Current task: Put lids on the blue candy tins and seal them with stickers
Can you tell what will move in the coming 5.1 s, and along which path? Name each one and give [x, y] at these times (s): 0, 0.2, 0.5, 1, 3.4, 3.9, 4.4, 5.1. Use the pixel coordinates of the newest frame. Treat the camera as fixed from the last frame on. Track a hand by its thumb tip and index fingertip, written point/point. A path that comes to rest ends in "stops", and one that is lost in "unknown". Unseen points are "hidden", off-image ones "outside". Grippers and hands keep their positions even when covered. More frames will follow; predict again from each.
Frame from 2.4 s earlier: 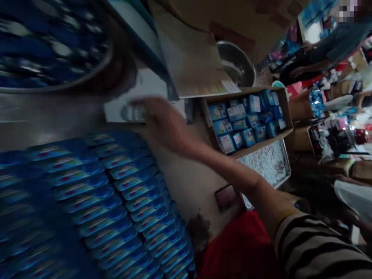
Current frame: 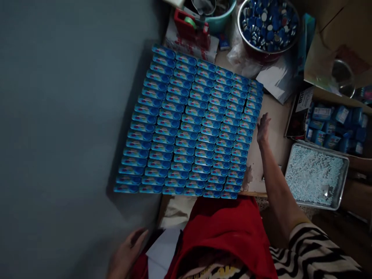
teal cardboard display tray: [306, 43] [306, 43] [306, 43] hidden hidden [265, 135] [284, 122] [270, 117]
teal cardboard display tray: hidden hidden hidden hidden hidden [267, 139] [264, 146] [256, 153]

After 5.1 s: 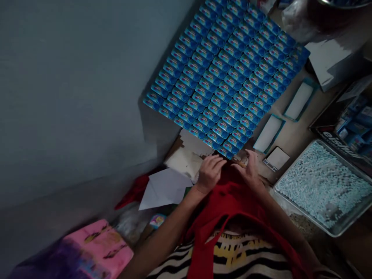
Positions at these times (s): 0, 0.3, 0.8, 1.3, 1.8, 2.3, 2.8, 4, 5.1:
bunch of blue candy tins: [232, 145] [232, 145] [233, 149] [296, 126] [311, 89] [311, 93] [314, 89] stops
bunch of blue candy tins: hidden hidden [247, 128] [247, 128] [247, 128] [247, 128] [247, 128] [253, 143] [295, 110]
left hand: [221, 165]/[228, 161] [226, 144]/[233, 143] [207, 159]/[214, 158] [251, 167]/[261, 167] [290, 124]/[293, 123] [286, 123]/[286, 125] [268, 151]/[273, 149] [236, 174]/[241, 174] [256, 149]/[263, 147]
right hand: [235, 163]/[244, 151] [223, 157]/[241, 144] [225, 156]/[231, 138] [284, 136]/[315, 111] [303, 94]/[322, 76] [300, 96]/[319, 78] [280, 111]/[290, 97] [248, 152]/[259, 126] [287, 117]/[304, 97]

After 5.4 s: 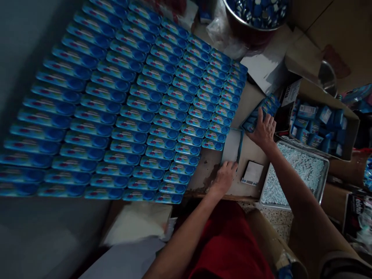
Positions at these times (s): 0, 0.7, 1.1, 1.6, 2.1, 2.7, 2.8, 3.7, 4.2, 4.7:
teal cardboard display tray: [232, 149] [232, 149] [231, 153] [217, 174] [215, 178] [221, 178] [219, 182] [225, 175] [225, 176] [223, 177]
bunch of blue candy tins: [270, 105] [273, 110] stops
bunch of blue candy tins: [217, 136] [217, 136] [217, 136] [217, 136] [218, 139] [223, 145] [226, 165] [232, 158] stops
left hand: [231, 171]/[236, 164] [231, 172]/[236, 164] [231, 173]/[235, 167] [214, 191]/[220, 185] [210, 187]/[211, 181] [212, 185]/[216, 180] [212, 184]/[216, 180] [214, 184]/[219, 176] [214, 183]/[220, 175] [213, 188]/[208, 176]
right hand: [246, 128]/[260, 108] [244, 124]/[261, 110] [243, 125]/[256, 109] [204, 149]/[219, 127] [209, 149]/[216, 131] [218, 162]/[231, 134] [223, 178]/[236, 151] [212, 127]/[227, 104] [217, 125]/[222, 105] unknown

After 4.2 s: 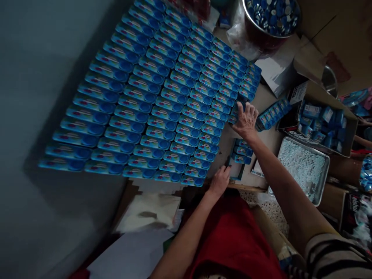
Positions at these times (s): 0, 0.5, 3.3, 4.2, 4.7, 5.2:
teal cardboard display tray: [274, 117] [274, 117] [274, 117] [264, 140] [262, 135] [262, 135]
teal cardboard display tray: [238, 166] [237, 166] [246, 165] [243, 165] stops
bunch of blue candy tins: [281, 108] [281, 108] [281, 108] [262, 128] [262, 125] [262, 125]
bunch of blue candy tins: [267, 119] [267, 119] [267, 119] [266, 149] [259, 149] [259, 149]
bunch of blue candy tins: [242, 151] [242, 151] [240, 154] [235, 156] stops
bunch of blue candy tins: [240, 110] hidden [255, 171] [252, 171] stops
holographic sticker sheet: [309, 62] [309, 62] [309, 62] [309, 62] [309, 62] [307, 75]
left hand: [227, 174]/[231, 167] [226, 177]/[222, 166] [251, 145]/[241, 134] [256, 126]/[264, 111] [270, 73]/[269, 70] [306, 82]/[301, 79]

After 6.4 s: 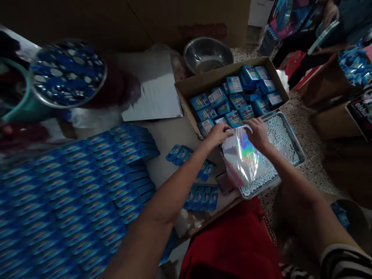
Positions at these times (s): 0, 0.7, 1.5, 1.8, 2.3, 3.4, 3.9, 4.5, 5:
holographic sticker sheet: [242, 155] [239, 166] [236, 170] [234, 168] [234, 169] [232, 169] [231, 169] [232, 169] [235, 168]
left hand: [233, 134]/[233, 134] [231, 144]/[230, 144] [226, 144]/[228, 145] [224, 145]/[226, 147] [220, 146]/[223, 147] [220, 146]/[223, 146] [221, 147]/[224, 148] [222, 147]/[224, 149] [224, 145]/[226, 147]
right hand: [244, 126]/[240, 122] [242, 140]/[239, 140] [231, 143]/[228, 137] [231, 152]/[224, 147] [231, 151]/[226, 142] [230, 151]/[224, 144] [232, 155]/[223, 147] [233, 156]/[226, 147] [230, 149]/[224, 142]

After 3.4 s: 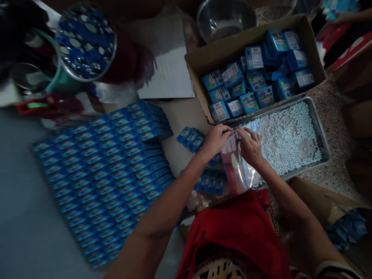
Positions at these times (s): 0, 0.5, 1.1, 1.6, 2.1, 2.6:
right hand: [242, 140]/[235, 130] [244, 144]/[234, 134] [244, 146]/[238, 134] [242, 138]/[236, 129] [243, 136]/[243, 137] [244, 136]/[241, 135]

